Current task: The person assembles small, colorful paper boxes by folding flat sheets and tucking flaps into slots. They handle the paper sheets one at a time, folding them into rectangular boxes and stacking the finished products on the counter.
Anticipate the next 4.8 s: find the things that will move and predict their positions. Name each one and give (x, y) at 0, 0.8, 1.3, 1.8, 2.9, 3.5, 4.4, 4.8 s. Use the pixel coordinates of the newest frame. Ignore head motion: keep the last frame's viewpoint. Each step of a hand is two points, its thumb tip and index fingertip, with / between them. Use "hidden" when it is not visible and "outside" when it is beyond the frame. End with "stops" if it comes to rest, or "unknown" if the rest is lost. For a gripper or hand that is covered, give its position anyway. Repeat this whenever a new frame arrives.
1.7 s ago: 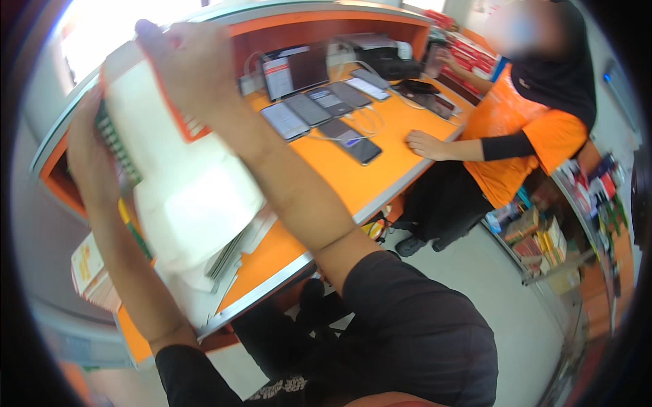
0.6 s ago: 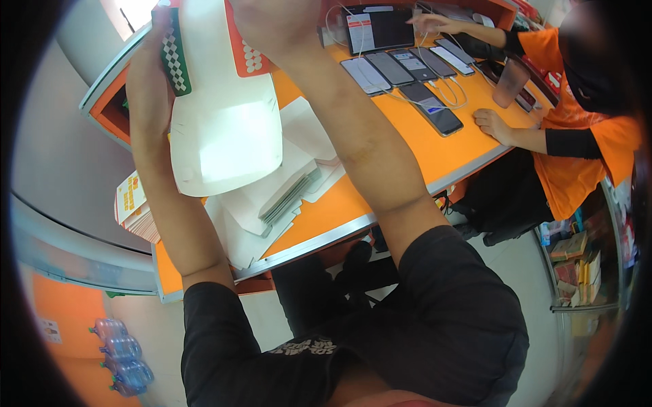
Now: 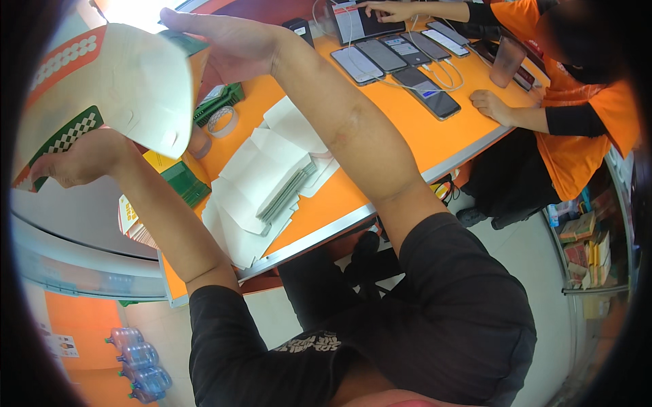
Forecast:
green, yellow and white paper box: (102, 97) (142, 139) (136, 140) (131, 140) (131, 142) (126, 149) stops
left hand: (31, 182)/(43, 134) (60, 106)/(85, 109) (56, 128)/(68, 130) (47, 117)/(53, 133) (39, 134)/(46, 159) (33, 138)/(44, 168) (37, 139)/(48, 163) (38, 140)/(49, 162)
right hand: (163, 16)/(140, 73) (191, 147)/(135, 90) (195, 147)/(129, 95) (190, 137)/(135, 87) (185, 147)/(137, 95) stops

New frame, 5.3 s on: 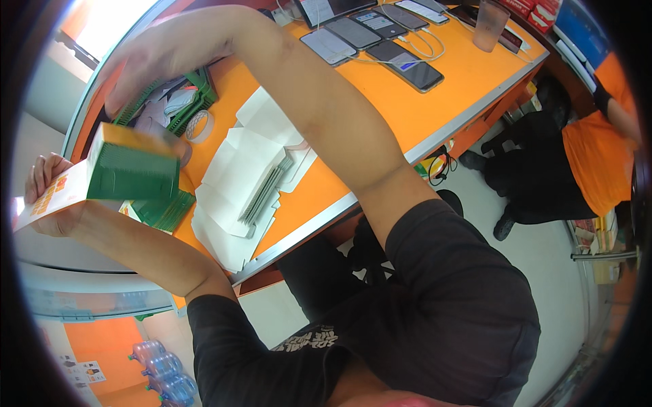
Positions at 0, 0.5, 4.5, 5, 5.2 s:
green, yellow and white paper box: (97, 178) (91, 193) (94, 204) (95, 199) (106, 218)
right hand: (136, 102)/(115, 76) (280, 15)/(283, 18) (154, 226)/(79, 159) (136, 203)/(73, 160) (137, 221)/(83, 186)

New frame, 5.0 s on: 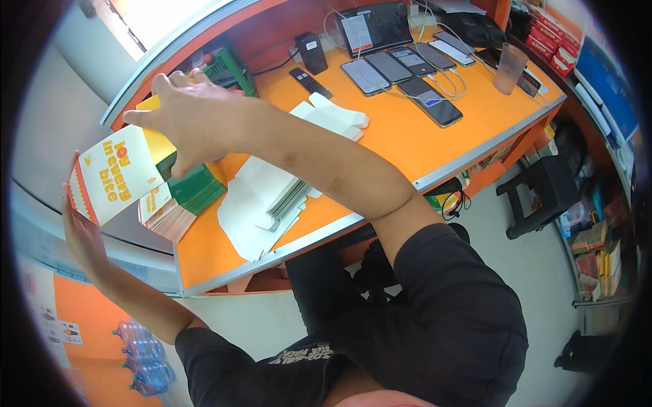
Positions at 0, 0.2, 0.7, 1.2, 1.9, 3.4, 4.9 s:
green, yellow and white paper box: (138, 161) (140, 183) (162, 156) (182, 182) hidden (185, 178) (171, 191)
left hand: (63, 193)/(77, 162) (68, 216)/(81, 198) (123, 166)/(122, 161) (145, 201)/(139, 193) (244, 151)/(247, 142) (173, 188)/(176, 179) (179, 169)/(155, 164)
right hand: (178, 173)/(129, 119) (172, 190)/(130, 145) (180, 168)/(154, 128) (193, 197)/(166, 163) (227, 168)/(212, 141) (209, 229)/(209, 209) (374, 184)/(382, 167)

